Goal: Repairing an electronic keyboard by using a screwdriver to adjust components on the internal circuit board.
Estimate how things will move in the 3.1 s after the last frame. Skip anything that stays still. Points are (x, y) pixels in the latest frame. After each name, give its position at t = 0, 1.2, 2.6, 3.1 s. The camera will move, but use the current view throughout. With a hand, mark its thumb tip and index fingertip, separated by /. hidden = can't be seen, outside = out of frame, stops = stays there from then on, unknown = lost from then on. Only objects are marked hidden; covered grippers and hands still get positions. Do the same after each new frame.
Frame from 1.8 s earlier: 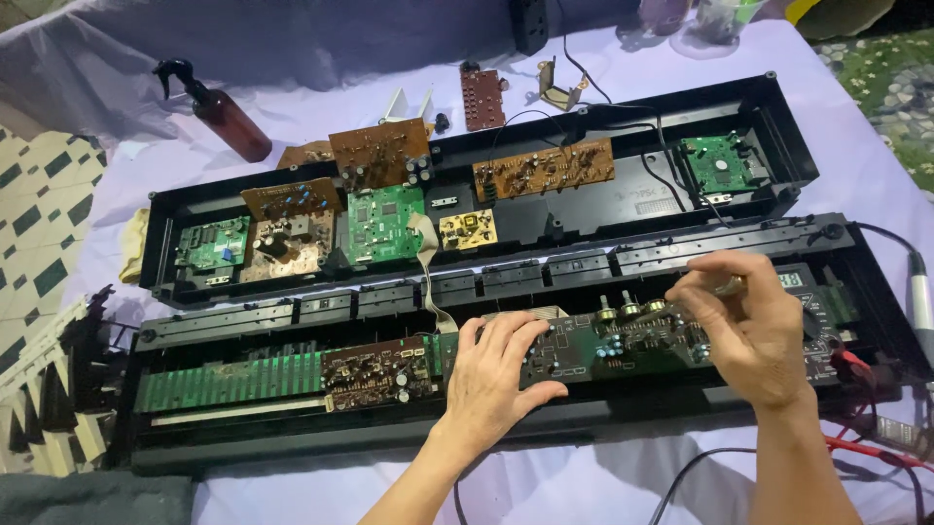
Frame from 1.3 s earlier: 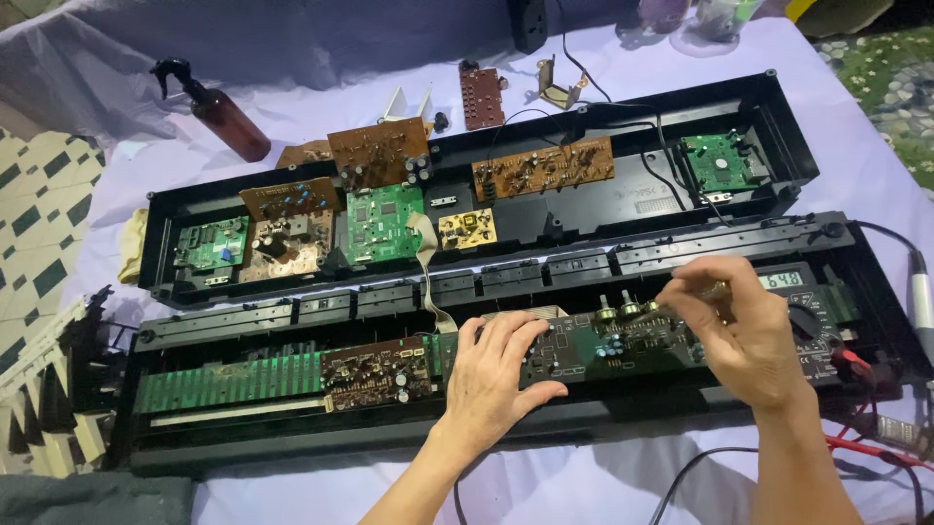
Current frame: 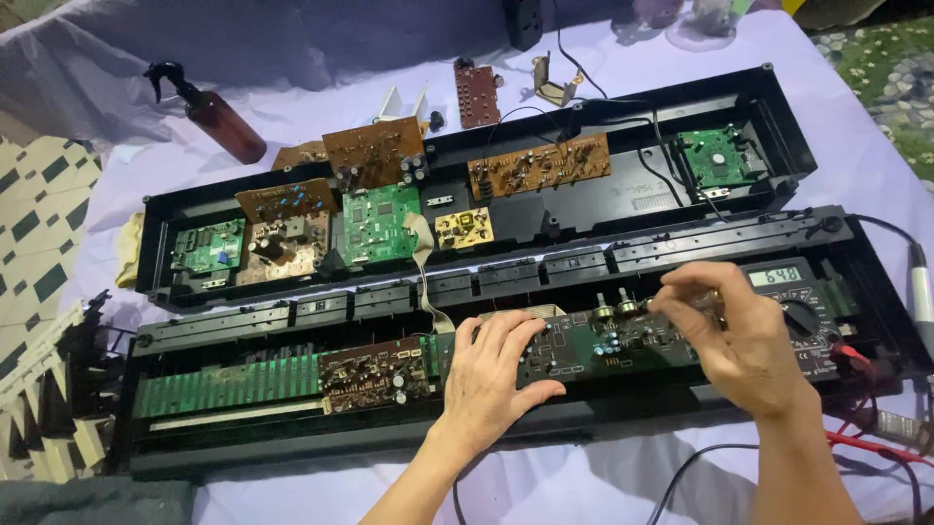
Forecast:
clear-handled screwdriver: (698, 303) (712, 292) (715, 300) (720, 294)
right hand: (665, 309)/(669, 280) (680, 295)/(689, 266) (685, 305)/(686, 275) (695, 296)/(693, 264)

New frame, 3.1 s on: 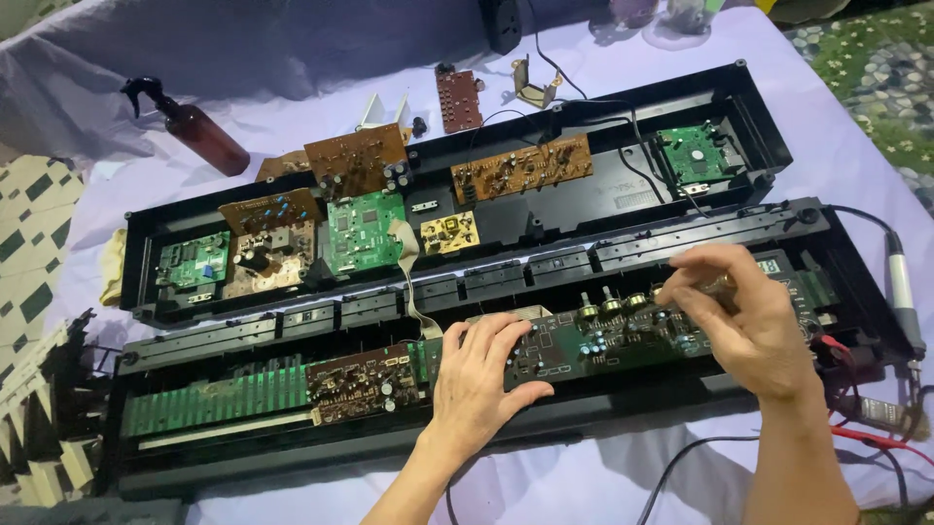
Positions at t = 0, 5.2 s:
clear-handled screwdriver: (700, 289) (593, 277)
right hand: (677, 292)/(673, 260) (584, 275)/(565, 260)

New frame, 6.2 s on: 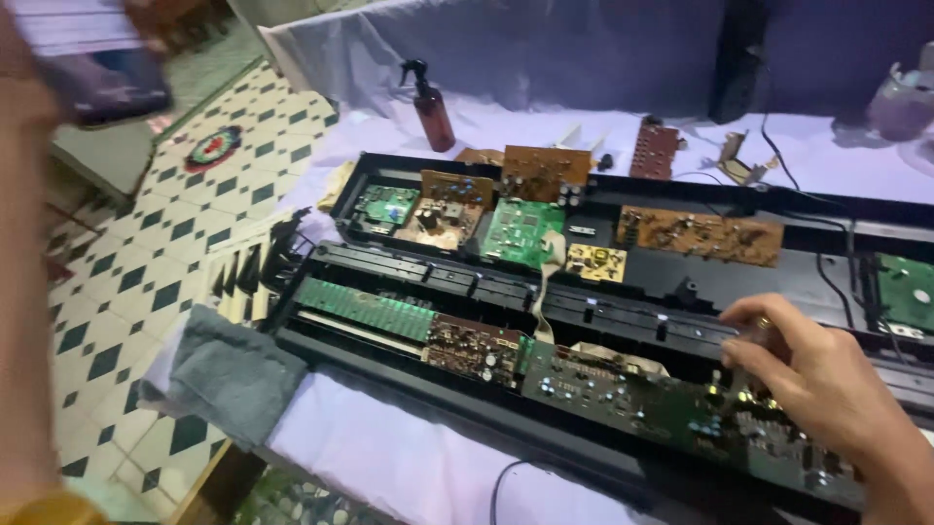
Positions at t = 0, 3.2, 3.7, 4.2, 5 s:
clear-handled screwdriver: (741, 362) (808, 363) hidden hidden hidden
right hand: (730, 350)/(728, 329) (785, 360)/(780, 334) outside outside (666, 479)/(659, 424)

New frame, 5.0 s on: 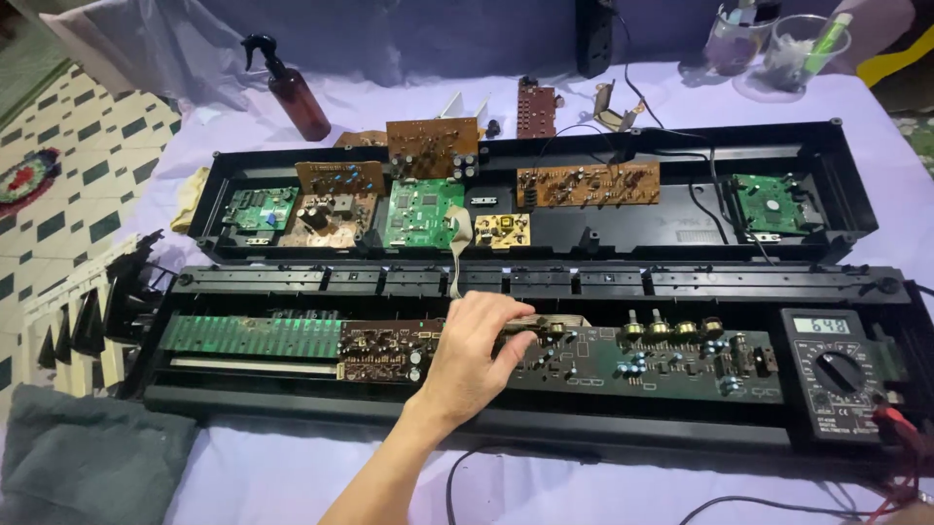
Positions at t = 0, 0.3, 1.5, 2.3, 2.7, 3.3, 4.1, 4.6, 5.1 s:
clear-handled screwdriver: hidden (702, 309) (705, 315) (704, 321) (718, 326) (701, 325) (698, 324) (708, 323) (685, 345)
left hand: (533, 335)/(532, 313) (552, 374)/(529, 319) (560, 393)/(541, 322) stops
right hand: (610, 441)/(593, 386) (696, 297)/(700, 258) (700, 297)/(721, 270) (693, 304)/(717, 277) (698, 313)/(725, 288) (686, 313)/(710, 288) (678, 314)/(703, 289) (698, 307)/(721, 284) (654, 335)/(676, 314)

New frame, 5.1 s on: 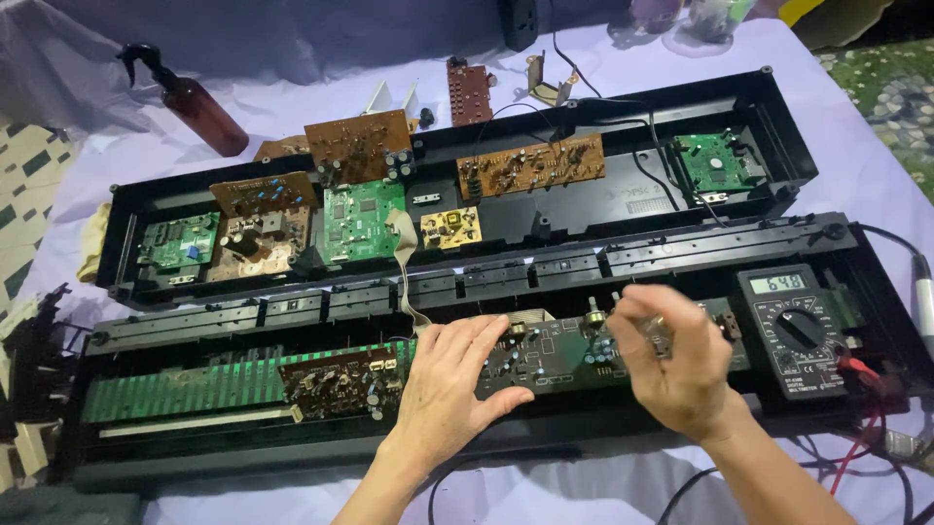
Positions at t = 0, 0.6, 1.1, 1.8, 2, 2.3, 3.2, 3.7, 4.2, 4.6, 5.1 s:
clear-handled screwdriver: (651, 327) (667, 305) (639, 330) (677, 294) (676, 290) (677, 294) (679, 282) (678, 298) (679, 304) (677, 303) (686, 301)
right hand: (618, 319)/(637, 295) (642, 294)/(667, 265) (600, 336)/(620, 311) (663, 281)/(684, 250) (657, 281)/(676, 251) (661, 281)/(681, 250) (667, 272)/(681, 238) (649, 297)/(663, 262) (666, 297)/(687, 267) (664, 290)/(681, 259) (671, 284)/(695, 255)

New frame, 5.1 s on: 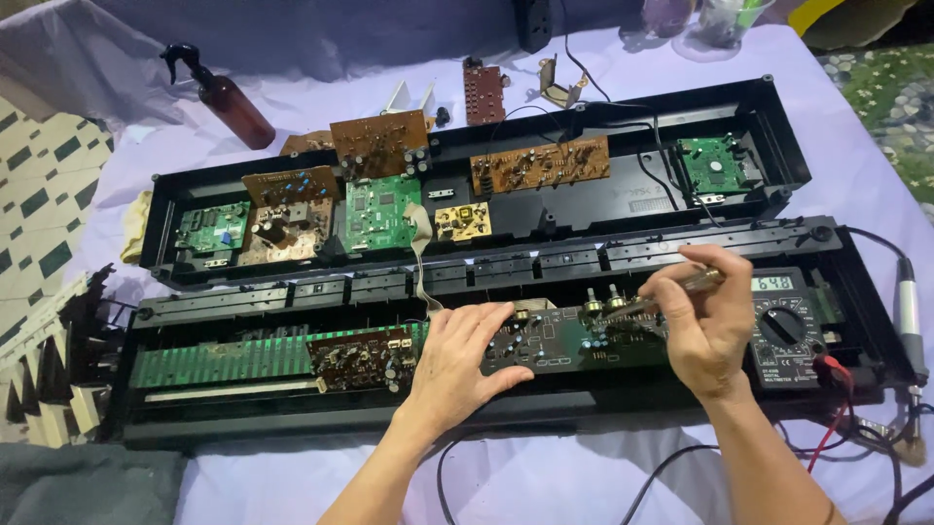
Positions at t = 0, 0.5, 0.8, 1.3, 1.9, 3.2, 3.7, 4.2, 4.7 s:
clear-handled screwdriver: (674, 293) (668, 292) (661, 310) (666, 296) (673, 295) (673, 289) (660, 298) (644, 318) (663, 298)
left hand: (530, 373)/(511, 305) (530, 372)/(512, 305) (530, 373)/(512, 305) (530, 372)/(512, 305) (531, 373)/(512, 306) (550, 375)/(531, 303) stops
right hand: (662, 277)/(684, 251) (652, 280)/(673, 254) (627, 302)/(646, 278) (641, 286)/(664, 260) (647, 284)/(669, 255) (646, 284)/(659, 249) (635, 294)/(641, 257) (613, 309)/(616, 281) (636, 291)/(652, 262)

